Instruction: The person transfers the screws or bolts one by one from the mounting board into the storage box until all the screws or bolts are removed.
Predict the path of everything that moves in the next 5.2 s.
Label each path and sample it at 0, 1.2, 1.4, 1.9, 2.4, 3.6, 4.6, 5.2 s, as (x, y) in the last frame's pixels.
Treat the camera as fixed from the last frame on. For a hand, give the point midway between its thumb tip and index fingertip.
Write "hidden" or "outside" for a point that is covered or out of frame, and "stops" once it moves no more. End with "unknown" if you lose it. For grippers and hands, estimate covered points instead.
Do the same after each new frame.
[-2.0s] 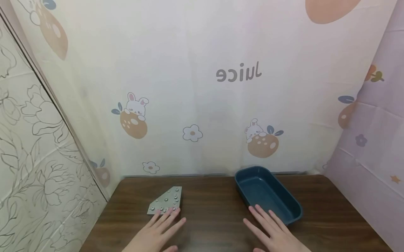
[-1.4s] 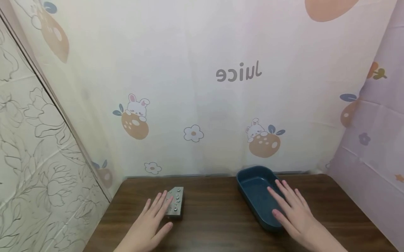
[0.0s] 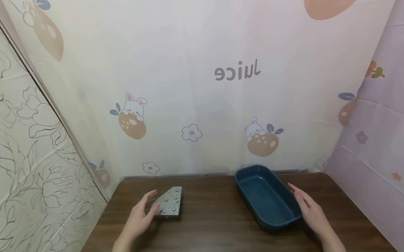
left hand: (163, 199) (160, 210) (159, 210) (160, 210) (160, 209) (157, 206) (159, 203) (161, 204)
right hand: (300, 190) (291, 193) stops

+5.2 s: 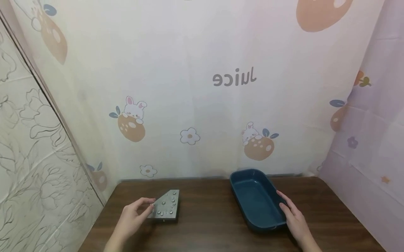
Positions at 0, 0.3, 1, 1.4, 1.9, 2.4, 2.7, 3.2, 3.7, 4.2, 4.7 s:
silver bolt: (153, 204) (155, 202) (171, 192) (182, 188) (199, 188) (210, 190) (219, 190) (237, 197) (246, 200) (255, 208) (256, 210)
left hand: (159, 206) (160, 204) (177, 191) (188, 187) (205, 187) (217, 188) (227, 190) (245, 197) (254, 200) (265, 209) (266, 212)

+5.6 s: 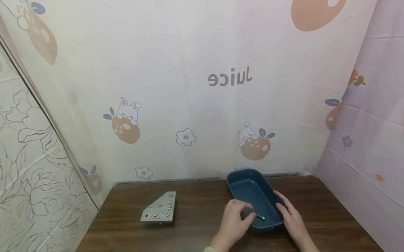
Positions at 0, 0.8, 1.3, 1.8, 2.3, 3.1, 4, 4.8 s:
left hand: (262, 213) (262, 211) (262, 211) (259, 208) (253, 204) (232, 190) (207, 187) (184, 190)

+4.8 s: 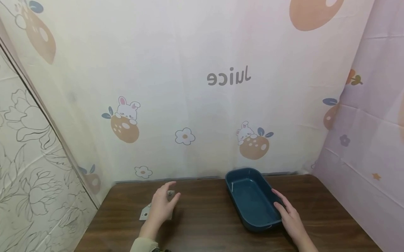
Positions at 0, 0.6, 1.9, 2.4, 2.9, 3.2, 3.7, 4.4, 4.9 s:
left hand: (183, 189) (174, 189) (176, 194) stops

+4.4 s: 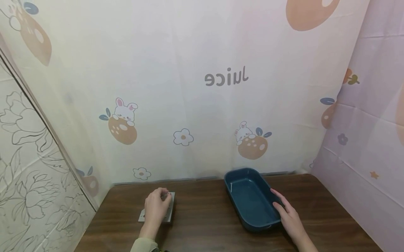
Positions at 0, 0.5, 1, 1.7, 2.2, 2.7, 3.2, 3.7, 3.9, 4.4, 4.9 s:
silver bolt: (170, 194) (170, 194) (170, 193) (170, 192) (170, 192) (170, 190) (172, 189) (172, 187) (173, 185) (179, 184) (188, 184)
left hand: (174, 195) (174, 195) (175, 195) (175, 194) (175, 192) (176, 190) (178, 189) (177, 188) (178, 186) (185, 184) (195, 184)

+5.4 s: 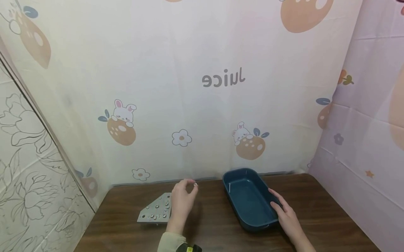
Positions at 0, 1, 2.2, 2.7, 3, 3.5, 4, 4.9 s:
silver bolt: (195, 185) (211, 189) (234, 200) (240, 204) (244, 207) (246, 210) stops
left hand: (202, 185) (218, 189) (242, 199) (248, 204) (252, 207) (254, 211) stops

